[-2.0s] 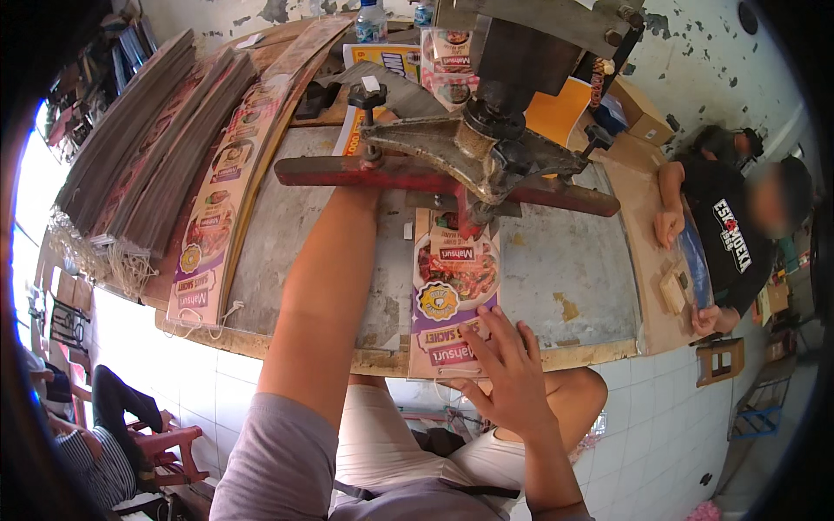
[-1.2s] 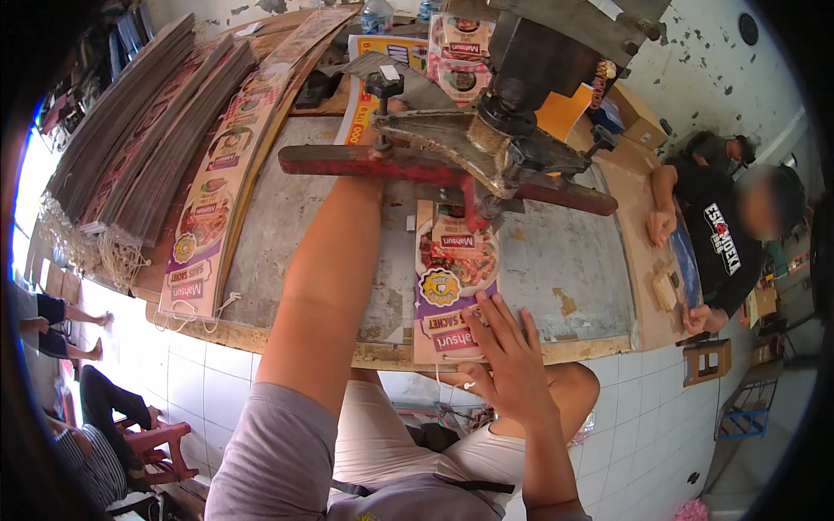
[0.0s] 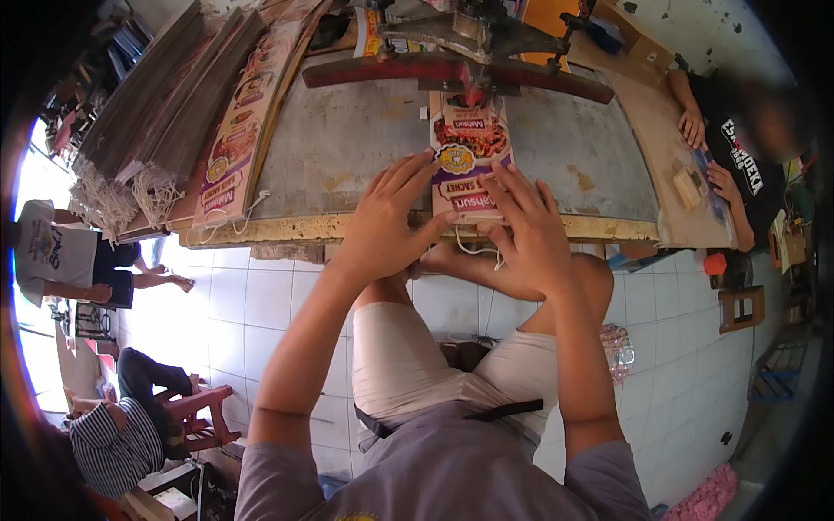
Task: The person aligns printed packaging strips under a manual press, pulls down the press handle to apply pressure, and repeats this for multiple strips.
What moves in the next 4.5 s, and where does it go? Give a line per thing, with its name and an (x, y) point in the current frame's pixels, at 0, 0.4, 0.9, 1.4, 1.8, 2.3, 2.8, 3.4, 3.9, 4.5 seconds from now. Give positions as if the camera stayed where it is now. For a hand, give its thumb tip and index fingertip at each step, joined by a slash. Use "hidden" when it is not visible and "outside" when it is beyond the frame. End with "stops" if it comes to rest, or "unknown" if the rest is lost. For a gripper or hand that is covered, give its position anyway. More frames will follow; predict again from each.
left hand: (447, 215)/(433, 162) (456, 219)/(438, 165) (454, 222)/(437, 167) (455, 223)/(436, 167) (450, 222)/(436, 164) (441, 203)/(433, 141) (443, 205)/(434, 143) stops
right hand: (483, 226)/(488, 181) (484, 227)/(489, 180) (486, 231)/(488, 180) (482, 231)/(490, 180) (480, 231)/(493, 181) (488, 224)/(496, 179) (503, 194)/(512, 154) (502, 196)/(512, 154) unknown

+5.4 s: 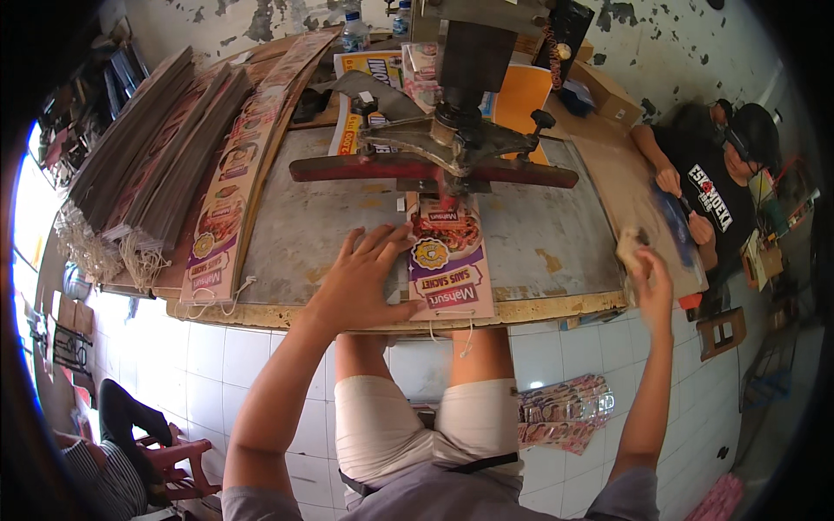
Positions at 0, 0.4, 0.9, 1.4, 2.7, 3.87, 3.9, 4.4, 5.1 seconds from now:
small wooden block: (632, 250) (463, 278) (449, 224) (445, 222) (443, 232) stops
right hand: (637, 271)/(640, 254) (489, 327)/(478, 298) (460, 266)/(447, 244) (456, 258)/(445, 234) (453, 259)/(481, 247) (475, 236)/(475, 205) (475, 236)/(475, 205) (475, 233)/(475, 203) (475, 229)/(475, 199)

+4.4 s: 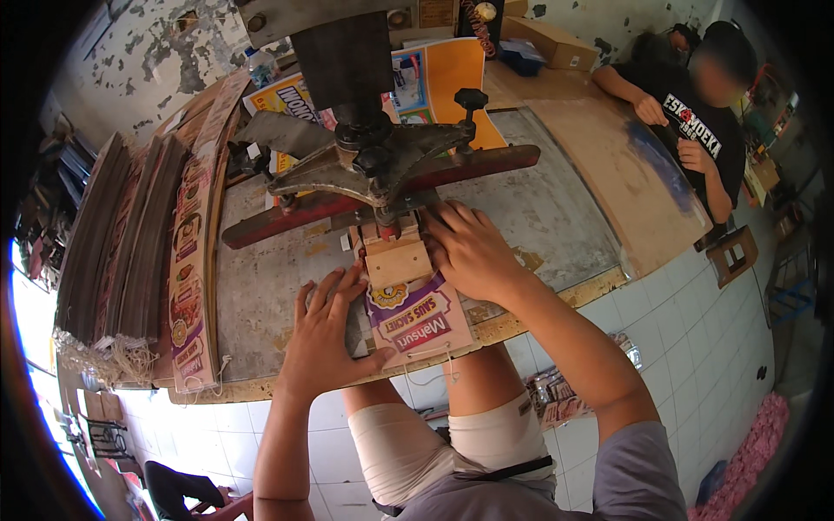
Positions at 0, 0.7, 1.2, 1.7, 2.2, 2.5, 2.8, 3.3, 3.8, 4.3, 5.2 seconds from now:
small wooden block: (397, 258) (397, 258) (402, 255) (397, 256) (393, 259) (399, 254) (399, 255) (399, 255) (399, 255) (399, 255) (642, 198)
left hand: (388, 352)/(358, 282) (387, 349)/(359, 279) (394, 346)/(363, 278) (394, 345)/(364, 277) (394, 345)/(364, 279) (392, 344)/(357, 281) (389, 348)/(356, 276) (392, 350)/(355, 275) (396, 347)/(362, 266) (396, 342)/(370, 277) (306, 405)/(266, 384)
right hand: (436, 246)/(428, 212) (436, 240)/(428, 208) (440, 260)/(439, 241) (427, 271)/(430, 243) (432, 260)/(437, 237) (442, 243)/(435, 210) (434, 246)/(428, 215) (434, 245)/(425, 214) (439, 242)/(430, 214) (449, 258)/(439, 221) (639, 213)/(651, 199)

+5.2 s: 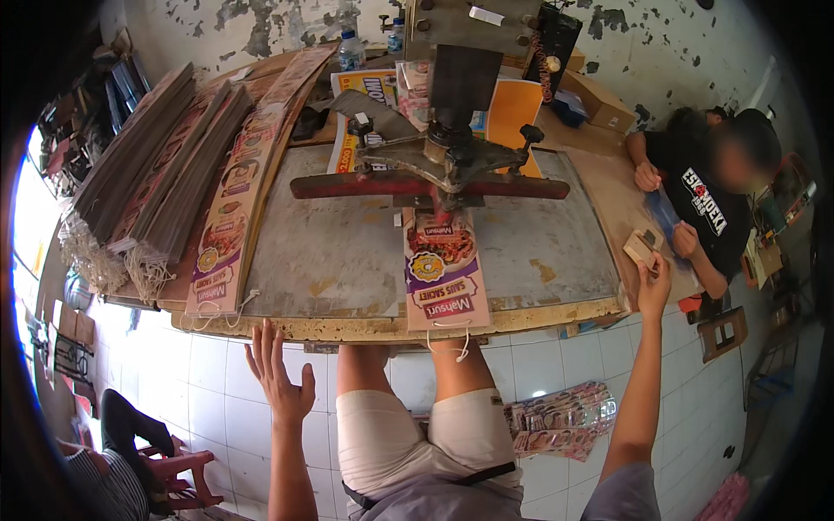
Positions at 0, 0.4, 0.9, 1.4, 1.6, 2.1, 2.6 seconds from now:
left hand: (307, 364)/(277, 333) (317, 349)/(271, 334) (312, 346)/(270, 333) stops
right hand: (637, 261)/(650, 252) (641, 260)/(654, 254) (604, 292)/(610, 276) (577, 321)/(584, 291) stops

